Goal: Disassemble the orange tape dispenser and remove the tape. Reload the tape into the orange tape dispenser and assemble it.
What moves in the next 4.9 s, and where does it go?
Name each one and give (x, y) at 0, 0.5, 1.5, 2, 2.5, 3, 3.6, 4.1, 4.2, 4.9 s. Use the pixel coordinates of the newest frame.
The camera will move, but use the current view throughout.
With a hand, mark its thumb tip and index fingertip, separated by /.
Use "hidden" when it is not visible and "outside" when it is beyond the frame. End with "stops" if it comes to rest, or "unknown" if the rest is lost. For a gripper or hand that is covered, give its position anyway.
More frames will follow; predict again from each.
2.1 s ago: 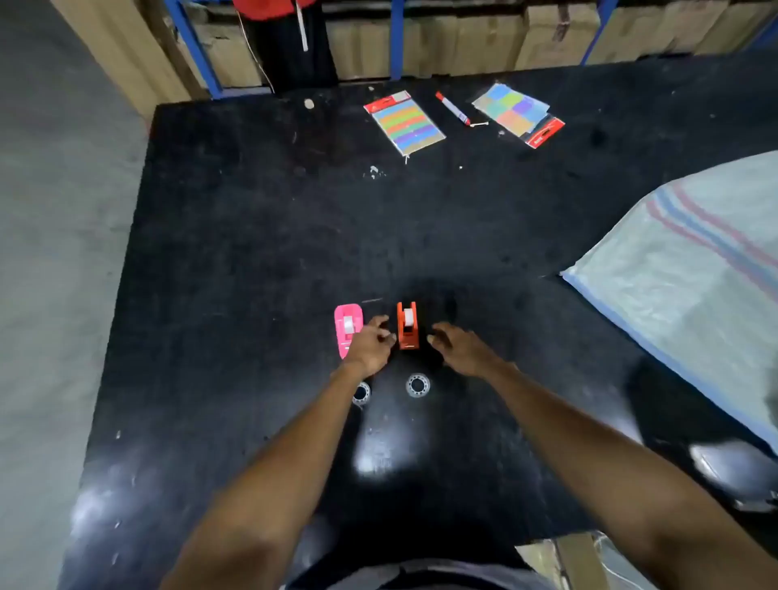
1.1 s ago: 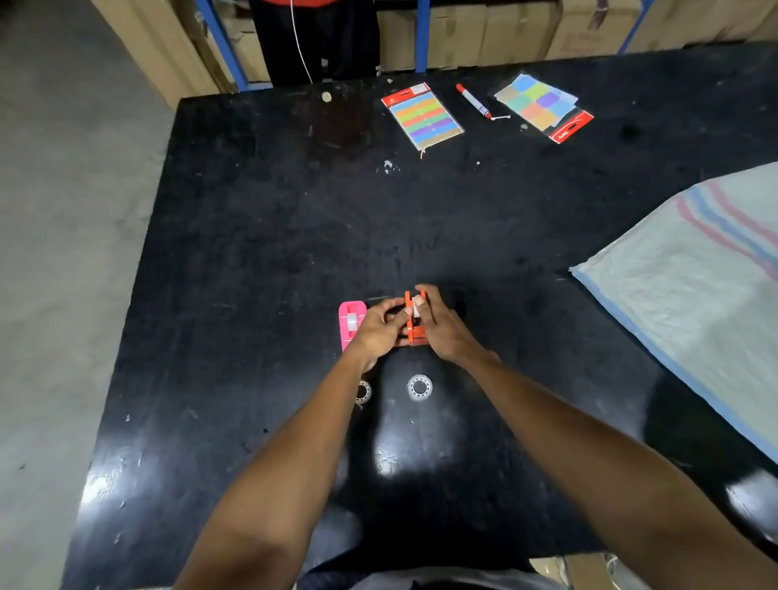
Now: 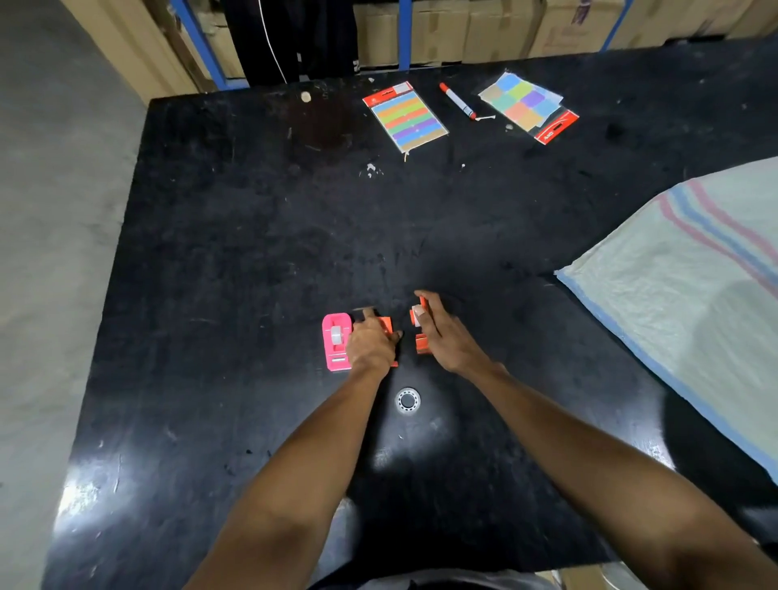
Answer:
orange tape dispenser body: (422, 331) (424, 340) (454, 324) (445, 334) (430, 364) (422, 366) (423, 354) (431, 341) (431, 341) (423, 341)
orange tape dispenser side cover: (387, 331) (379, 358) (379, 358) (379, 358) (379, 358) (379, 358) (379, 358) (387, 326) (389, 320) (399, 360)
small tape roll: (416, 315) (420, 320) (450, 385) stops
small tape roll: (407, 400) (407, 400) (409, 399) (410, 399) (407, 387) (403, 353) (418, 334) (426, 326) (426, 326) (417, 324)
left hand: (398, 332)/(370, 315) (414, 317)/(418, 309) (443, 391)/(439, 371) (424, 406)/(407, 370) (418, 402)/(406, 380) (414, 376)/(412, 350) (397, 361)/(394, 321) (381, 334)/(379, 310) (387, 334)/(379, 312) (405, 337)/(402, 316)
right hand: (418, 308)/(416, 297) (426, 307)/(417, 299) (459, 302)/(453, 287) (451, 314)/(442, 297) (428, 345)/(420, 328) (417, 340)/(407, 328) (427, 329)/(417, 318) (438, 316)/(426, 306) (438, 317)/(427, 306) (425, 318)/(413, 306)

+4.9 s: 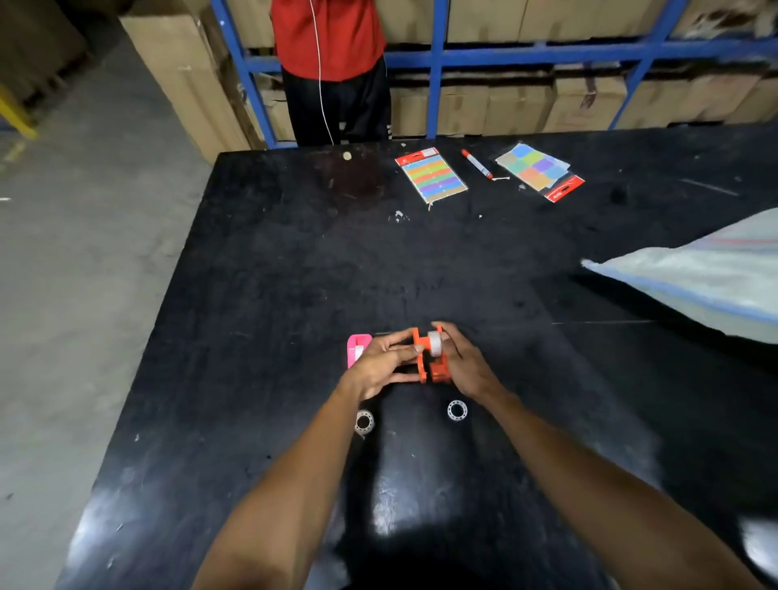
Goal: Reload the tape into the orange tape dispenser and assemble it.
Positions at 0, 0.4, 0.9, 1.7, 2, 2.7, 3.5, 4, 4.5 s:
orange tape dispenser body: (439, 358) (431, 356) (427, 350) (417, 344) (419, 335) (417, 326) (414, 330) (404, 325) (401, 316)
orange tape dispenser side cover: (419, 354) (410, 355) (410, 347) (406, 340) (407, 331) (405, 324) (402, 328) (391, 321) (388, 315)
small tape roll: (434, 344) (426, 342) (422, 335) (414, 328) (415, 320) (413, 312) (409, 318) (399, 312) (396, 303)
left hand: (423, 352)/(420, 336) (413, 351)/(412, 334) (414, 344)/(412, 327) (408, 336)/(407, 321) (410, 328)/(415, 322) (404, 315)/(421, 311) (403, 320)/(420, 320) (391, 313)/(411, 315) (388, 305)/(405, 314)
right hand: (441, 336)/(431, 327) (436, 334)/(423, 323) (430, 324)/(416, 316) (426, 317)/(407, 309) (428, 307)/(415, 294) (423, 299)/(414, 284) (410, 293)/(402, 296) (401, 303)/(397, 300) (403, 337)/(405, 342)

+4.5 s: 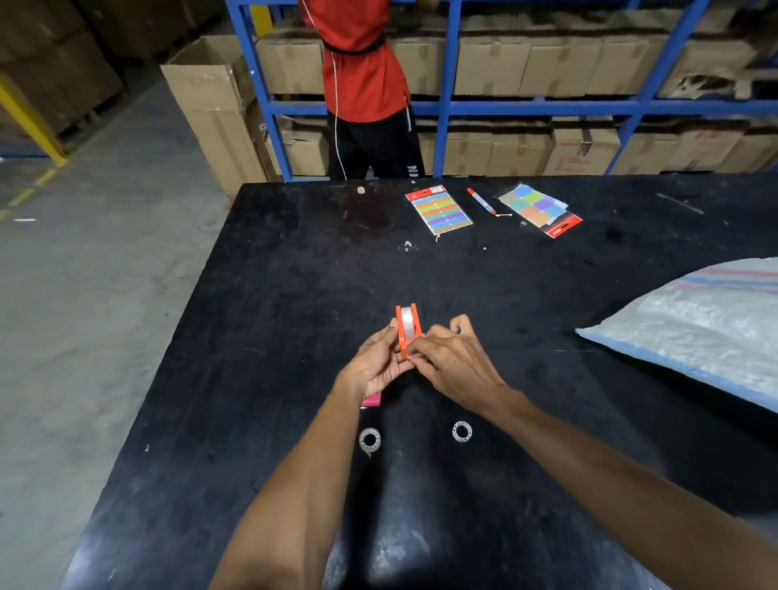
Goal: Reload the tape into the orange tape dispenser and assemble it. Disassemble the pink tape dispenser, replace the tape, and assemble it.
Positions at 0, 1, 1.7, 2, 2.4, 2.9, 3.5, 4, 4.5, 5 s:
orange tape dispenser body: (411, 335) (435, 357) (432, 386) (432, 382) (431, 382) (424, 383) (426, 369) stops
orange tape dispenser side cover: (400, 332) (424, 354) (423, 379) (425, 375) (423, 375) (418, 371) (411, 365) stops
pink tape dispenser: (371, 397) (371, 397) (371, 397) (371, 397) (371, 397) (371, 397) (363, 376) (367, 380) stops
small tape roll: (407, 321) (431, 345) (430, 372) stops
small tape roll: hidden (368, 371) (368, 371) (368, 371) (368, 371) (368, 370) (368, 369) (371, 365) (359, 363) (388, 405)
left hand: (399, 323)/(415, 333) (423, 343)/(435, 345) (425, 372)/(433, 374) (419, 371)/(433, 368) (415, 369)/(422, 362) (375, 354)/(384, 342) (375, 398)/(365, 355) (371, 411)/(359, 347) (337, 380)/(353, 369) (354, 389)/(355, 381)
right hand: (415, 351)/(415, 356) (447, 348)/(436, 349) (444, 383)/(434, 379) (439, 380)/(434, 373) (438, 381)/(434, 373) (424, 361)/(420, 361) (372, 375)/(369, 369) (370, 377)/(370, 363) (363, 371)/(360, 366) (390, 409)/(394, 404)

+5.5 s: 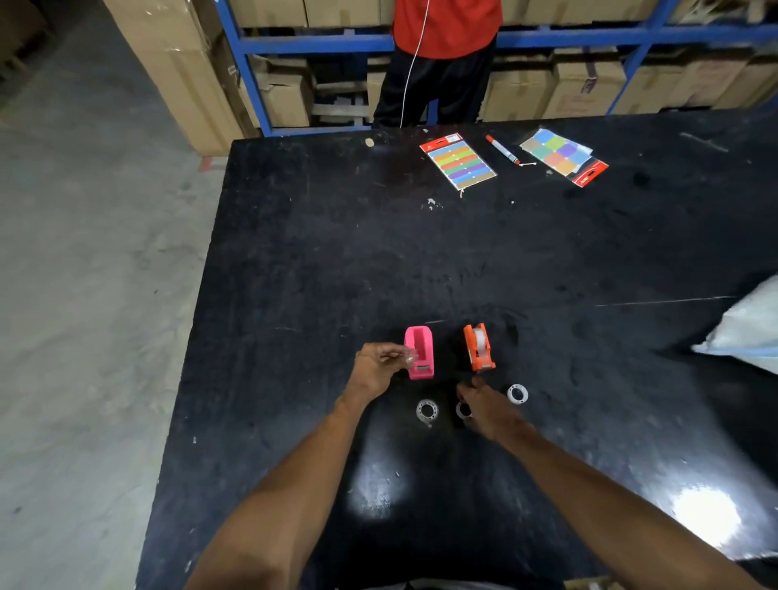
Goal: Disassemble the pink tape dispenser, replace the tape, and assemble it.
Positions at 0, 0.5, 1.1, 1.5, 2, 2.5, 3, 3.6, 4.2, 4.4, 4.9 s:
small tape roll: (427, 410) (428, 407) (431, 356) (425, 356) (423, 355) (423, 343) stops
left hand: (411, 363)/(410, 356) (407, 365)/(406, 357) (422, 365)/(420, 353) (415, 364)/(413, 352) (413, 361)/(414, 354) (401, 350)/(400, 329) (398, 351)/(410, 330) (404, 354)/(409, 329) (402, 352)/(415, 332) (400, 352)/(405, 324) (406, 356)/(414, 333)
right hand: (465, 423)/(461, 392) (427, 416)/(427, 389) (431, 373)/(432, 352) (425, 371)/(425, 348) (427, 369)/(421, 349) (423, 354)/(419, 336) (419, 349)/(418, 333) (425, 344)/(424, 337) (427, 339)/(426, 344) (427, 341)/(428, 345) (427, 375)/(427, 376)

